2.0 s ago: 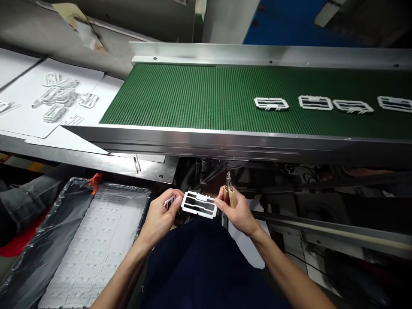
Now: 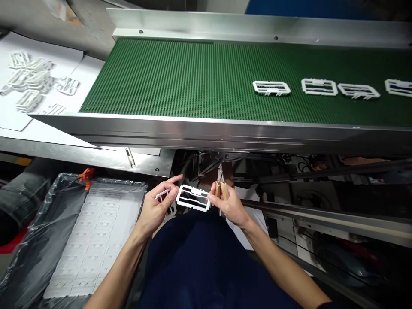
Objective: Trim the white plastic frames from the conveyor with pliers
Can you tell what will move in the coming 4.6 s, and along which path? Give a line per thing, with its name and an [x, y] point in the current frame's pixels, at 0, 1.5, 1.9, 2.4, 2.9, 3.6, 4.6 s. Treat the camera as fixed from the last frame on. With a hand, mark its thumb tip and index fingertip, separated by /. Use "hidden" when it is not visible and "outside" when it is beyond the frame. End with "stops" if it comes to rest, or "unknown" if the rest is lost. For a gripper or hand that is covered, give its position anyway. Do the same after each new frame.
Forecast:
tan-handled cutting pliers: [221, 185] [220, 219] [225, 204] [223, 206] [220, 208] [222, 206] [216, 201]
white plastic frame: [194, 198] [196, 242] [195, 235] [189, 222] [187, 228] [188, 229] hidden
stack of white plastic frames: [166, 200] [185, 219] [185, 217] [180, 229] [178, 236] [179, 235] [175, 229]
left hand: [179, 190]/[178, 195] [197, 220]/[190, 231] [202, 219]/[203, 216] [186, 196]/[205, 199] [188, 201]/[205, 206] [188, 202]/[205, 207] [184, 201]/[185, 205]
right hand: [209, 196]/[213, 193] [236, 217]/[232, 217] [236, 209]/[238, 212] [231, 208]/[224, 202] [229, 211]/[221, 203] [230, 211]/[231, 213] [215, 208]/[215, 204]

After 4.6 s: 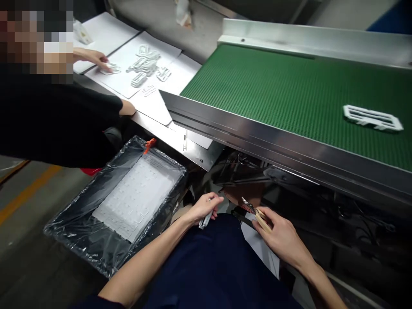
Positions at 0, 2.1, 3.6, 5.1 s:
tan-handled cutting pliers: [256, 215] [299, 239] [240, 207] [254, 225]
white plastic frame: [372, 118] hidden [217, 219] [223, 239]
stack of white plastic frames: [206, 219] hidden [205, 199] [225, 215]
right hand: [254, 220]/[254, 218] [281, 230]/[280, 231] [230, 212]/[232, 211] [266, 234]/[251, 221]

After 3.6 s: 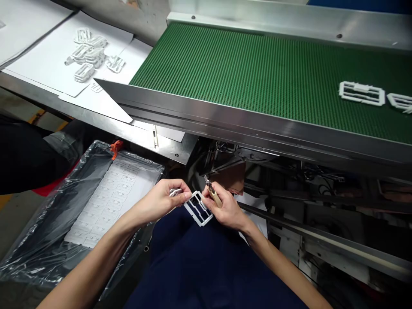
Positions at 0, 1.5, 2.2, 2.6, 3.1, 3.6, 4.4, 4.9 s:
tan-handled cutting pliers: [213, 192] [228, 206] [231, 206] [232, 205] [237, 192] [229, 195] [228, 179] [183, 136]
white plastic frame: [199, 209] [205, 226] [206, 228] [207, 230] [204, 219] [196, 212] [197, 208] hidden
stack of white plastic frames: [175, 193] [196, 205] [199, 205] [200, 203] [197, 204] [189, 216] [192, 213] [171, 212]
left hand: [193, 193]/[190, 199] [204, 206]/[201, 212] [204, 208]/[201, 213] [209, 207]/[205, 212] [213, 208]/[214, 200] [199, 185]/[214, 195] [203, 190]/[208, 189] [173, 211]/[172, 212]
right hand: [204, 200]/[206, 199] [240, 212]/[226, 203] [247, 209]/[230, 203] [252, 204]/[242, 205] [241, 199]/[241, 199] [240, 200]/[231, 191] [228, 188]/[227, 189] [174, 140]/[185, 137]

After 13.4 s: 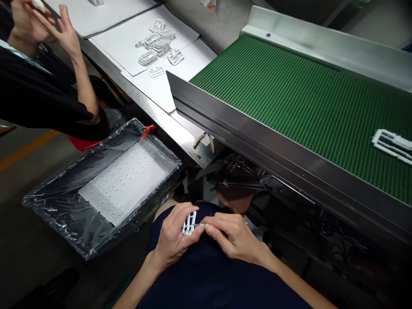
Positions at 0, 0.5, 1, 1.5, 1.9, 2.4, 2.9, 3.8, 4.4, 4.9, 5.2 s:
slim trimming knife: [205, 225] [204, 224] [201, 229] [199, 230] [197, 230] [196, 225] [200, 217] [202, 217] [201, 214] [207, 222] [206, 232]
left hand: [200, 225]/[198, 210] [200, 224]/[198, 211] [198, 229]/[195, 213] [196, 228]/[193, 214] [194, 228]/[191, 215] [193, 224]/[190, 213] [194, 224]/[192, 214] [194, 236]/[192, 210] [189, 234]/[184, 213] [197, 238]/[192, 213] [202, 238]/[197, 218]
right hand: [209, 230]/[202, 230] [210, 230]/[203, 230] [207, 234]/[200, 234] [204, 234]/[198, 235] [203, 235]/[197, 234] [202, 231]/[196, 229] [193, 223]/[200, 230] [187, 231]/[192, 226] [187, 226]/[190, 224] [199, 227]/[191, 218] [211, 235]/[207, 239]

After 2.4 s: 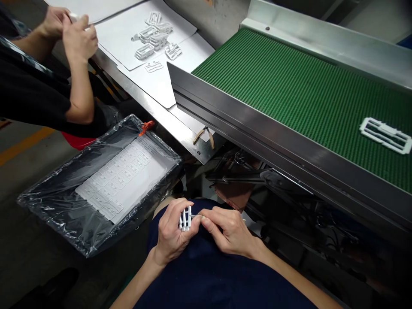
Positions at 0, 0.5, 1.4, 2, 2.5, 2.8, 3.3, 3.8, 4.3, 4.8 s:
slim trimming knife: [200, 217] [204, 209] [205, 209] [204, 206] [211, 213] [209, 223] [207, 227] [208, 218] [207, 213] [215, 202]
stack of white plastic frames: [185, 219] [188, 219] [189, 220] [184, 218] [191, 222] [193, 223] [192, 225] [192, 223] stops
left hand: [197, 215]/[193, 205] [197, 216]/[195, 206] [197, 228]/[194, 203] [193, 226]/[187, 206] [200, 229]/[195, 206] [206, 229]/[200, 210] [204, 227]/[201, 212] [202, 224]/[200, 210] [207, 225]/[199, 208] [212, 233]/[195, 208]
right hand: [205, 222]/[199, 221] [197, 214]/[204, 221] [191, 222]/[195, 219] [191, 218]/[193, 216] [203, 218]/[194, 210] [215, 225]/[211, 230] [212, 230]/[209, 234] [213, 221]/[208, 224] [202, 217]/[208, 223] [202, 207]/[203, 210]

